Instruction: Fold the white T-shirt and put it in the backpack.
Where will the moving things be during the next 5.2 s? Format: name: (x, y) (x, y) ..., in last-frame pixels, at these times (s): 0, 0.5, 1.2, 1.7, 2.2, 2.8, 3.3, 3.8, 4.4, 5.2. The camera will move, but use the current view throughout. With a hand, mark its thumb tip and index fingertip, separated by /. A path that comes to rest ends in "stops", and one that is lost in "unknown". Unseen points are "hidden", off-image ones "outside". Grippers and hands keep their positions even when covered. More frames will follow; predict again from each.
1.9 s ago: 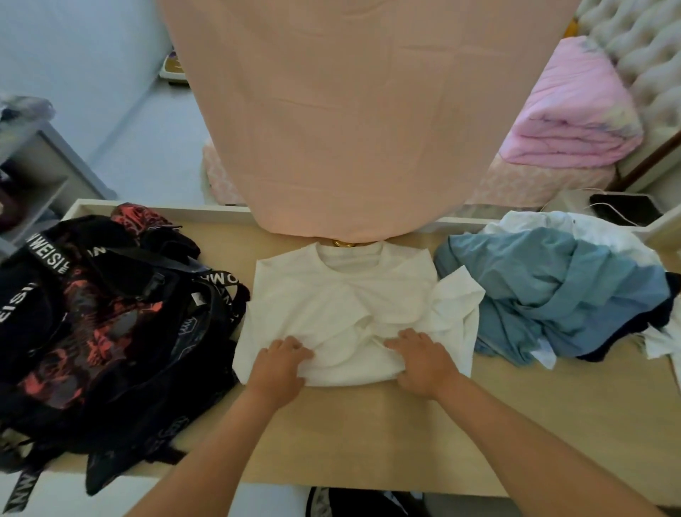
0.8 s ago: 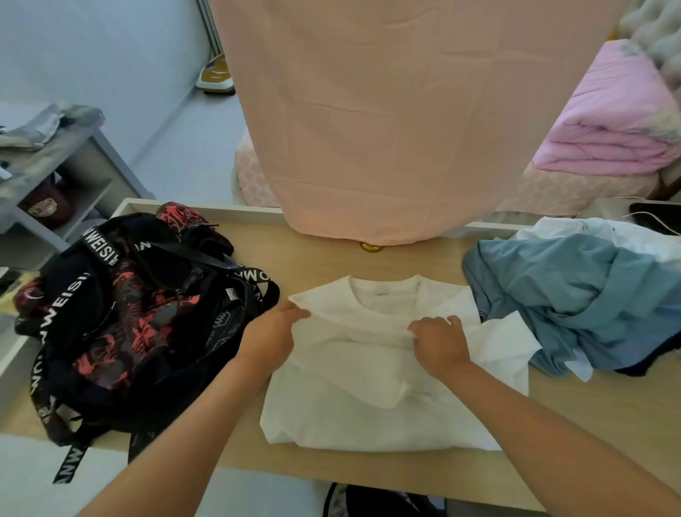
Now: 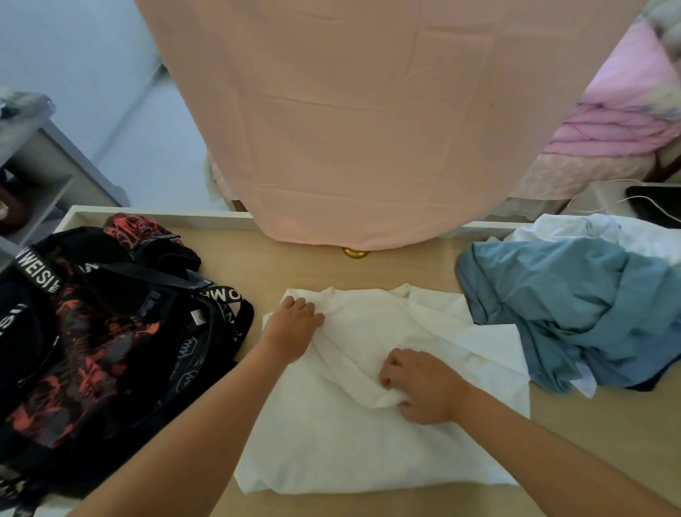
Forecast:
white T-shirt: (381, 392) (380, 387) (385, 381) (384, 392) (362, 407) (363, 422) (381, 414) (383, 413) (370, 407) (368, 426)
left hand: (302, 326)/(317, 322) (277, 289)/(274, 292) (268, 353)/(285, 315) (232, 460)/(234, 487) (283, 481)/(298, 441) (406, 386)/(418, 369) (435, 336)/(440, 332) (420, 328)/(426, 331) (414, 385)/(411, 349) outside/(434, 474)
right hand: (396, 406)/(386, 385) (406, 293)/(418, 310) (392, 329)/(375, 302) (328, 503)/(315, 444) (386, 493)/(370, 446) (482, 410)/(472, 362) (490, 361)/(489, 359) (499, 331)/(520, 340) (509, 413)/(502, 375) (571, 515)/outside

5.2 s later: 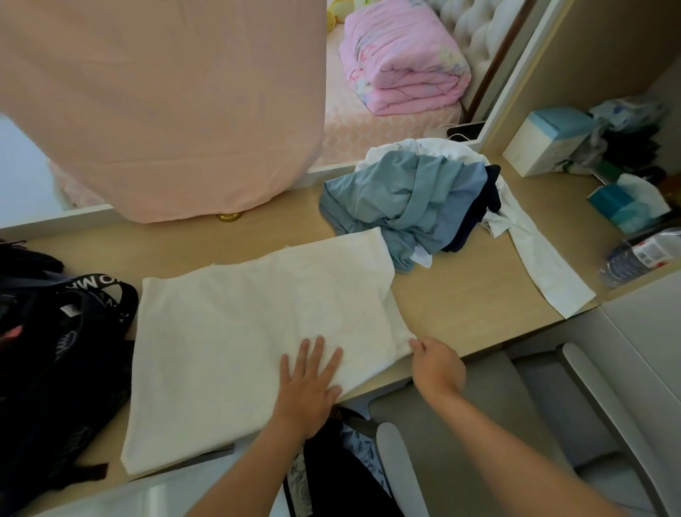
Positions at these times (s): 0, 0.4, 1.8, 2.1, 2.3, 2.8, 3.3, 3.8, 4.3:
white T-shirt: (266, 341) (269, 343) (280, 332) (279, 329) (279, 327) (254, 349) (243, 354) (247, 348) (245, 347)
left hand: (336, 390)/(332, 359) (346, 368)/(346, 352) (354, 324)/(353, 316) (385, 309)/(415, 297) (370, 295)/(378, 296) (236, 342)/(254, 331) (229, 371)/(233, 350) (282, 285)/(274, 271) (246, 302)/(252, 306)
right hand: (419, 337)/(416, 352) (400, 338)/(407, 333) (402, 327)/(414, 305) (383, 341)/(396, 329) (387, 339)/(394, 327) (289, 332)/(284, 333) (291, 345)/(282, 306) (297, 245)/(295, 240) (287, 228)/(286, 229)

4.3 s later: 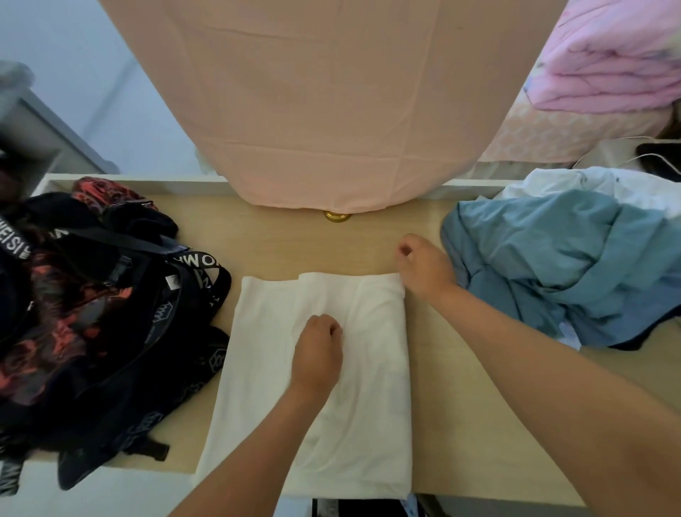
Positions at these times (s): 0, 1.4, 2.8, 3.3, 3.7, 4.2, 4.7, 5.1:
white T-shirt: (317, 384) (289, 402) (342, 369) (332, 379) (344, 340) (345, 333) (340, 335) (319, 361)
left hand: (330, 330)/(336, 339) (303, 424)/(307, 450) (320, 470)/(333, 436) (261, 426)/(263, 423) (265, 306)/(277, 293) (344, 355)/(339, 315) (286, 338)/(293, 299) (312, 395)/(313, 359)
right hand: (399, 255)/(396, 254) (340, 411)/(352, 361) (386, 449)/(384, 391) (403, 413)/(400, 414) (423, 311)/(411, 295) (366, 325)/(356, 299) (377, 334)/(374, 299) (356, 407)/(353, 372)

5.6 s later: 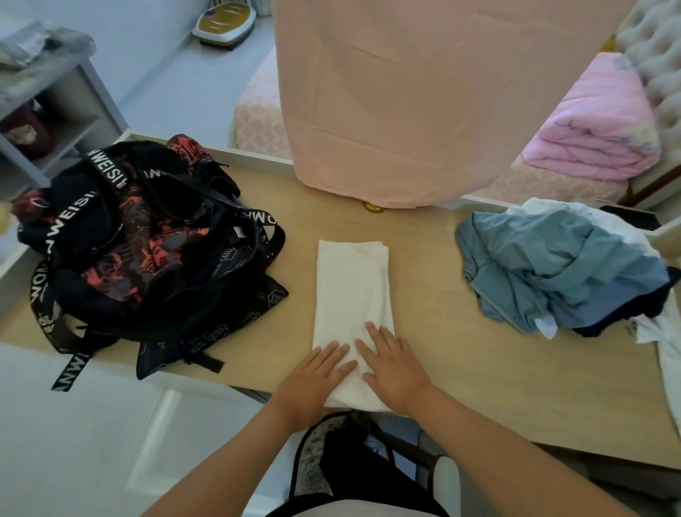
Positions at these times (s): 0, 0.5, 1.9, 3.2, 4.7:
white T-shirt: (353, 322) (354, 321) (360, 281) (360, 279) (310, 283)
black and red backpack: (147, 256) (147, 256) (147, 256) (147, 256) (171, 261)
left hand: (343, 405)/(352, 360) (330, 415)/(346, 366) (357, 310)/(356, 290) (370, 299)/(351, 264) (197, 250)/(192, 229)
right hand: (362, 372)/(357, 339) (367, 394)/(353, 346) (356, 320)/(356, 288) (364, 284)/(361, 265) (223, 254)/(217, 234)

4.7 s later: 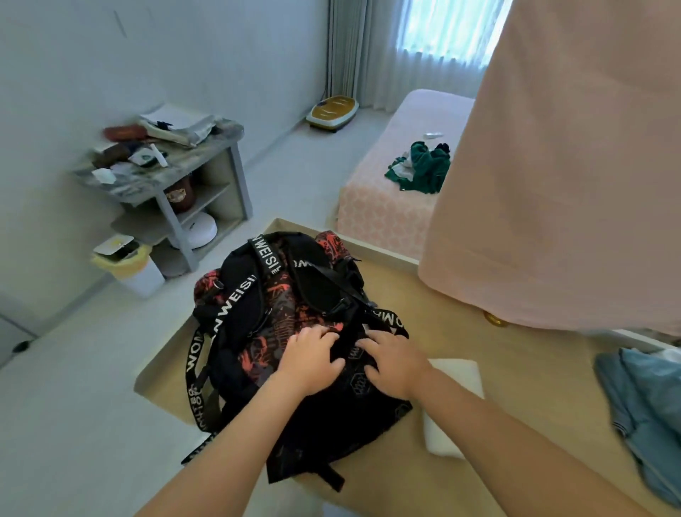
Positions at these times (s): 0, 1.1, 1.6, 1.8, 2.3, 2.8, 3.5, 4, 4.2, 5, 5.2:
white T-shirt: (453, 407) (453, 407) (453, 407) (453, 407) (453, 407) (453, 407) (453, 407) (453, 407) (453, 407) (518, 426) (503, 394)
black and red backpack: (298, 346) (335, 380) (339, 376) (339, 367) (333, 360) (335, 361) (334, 361) (330, 365) (322, 363) stops
left hand: (344, 356)/(337, 329) (345, 418)/(336, 410) (288, 327)/(300, 316) (289, 271)/(280, 242) (284, 325)/(287, 297) (274, 344)/(284, 324) (302, 340)/(305, 308) (346, 311)/(342, 302) (428, 344)/(429, 338) (508, 425)/(484, 385) (485, 400)/(467, 353)
right hand: (365, 363)/(358, 337) (362, 450)/(340, 378) (376, 292)/(377, 303) (373, 265)/(367, 267) (342, 308)/(328, 296) (370, 312)/(357, 300) (361, 318)/(349, 298) (401, 317)/(390, 302) (450, 361)/(442, 338) (505, 408)/(527, 355) (497, 391)/(478, 354)

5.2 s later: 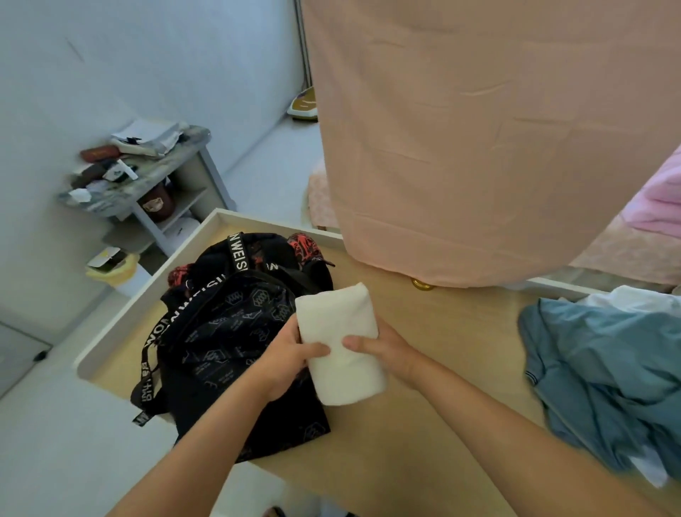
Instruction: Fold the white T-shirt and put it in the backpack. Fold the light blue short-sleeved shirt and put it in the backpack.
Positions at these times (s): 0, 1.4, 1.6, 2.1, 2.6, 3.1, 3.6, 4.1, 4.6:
white T-shirt: (340, 344) (220, 357) (204, 348) (200, 346) (192, 300) (189, 293) (170, 305) hidden hidden
black and red backpack: (243, 341) (240, 349) (231, 347) (243, 353) (231, 337) (224, 325) (215, 334) (236, 301) (236, 301)
left hand: (332, 352)/(328, 312) (193, 306)/(192, 313) (189, 273)/(188, 283) (202, 294)/(211, 291) (181, 255)/(192, 253) (178, 249)/(190, 245) (200, 278)/(220, 268) (374, 318)/(384, 314) (589, 376)/(604, 354)
right hand: (340, 343)/(340, 313) (225, 395)/(212, 346) (208, 383)/(207, 337) (197, 386)/(204, 334) (213, 328)/(197, 293) (202, 314)/(205, 282) (197, 314)/(201, 306) (410, 349)/(414, 336) (671, 422)/(678, 369)

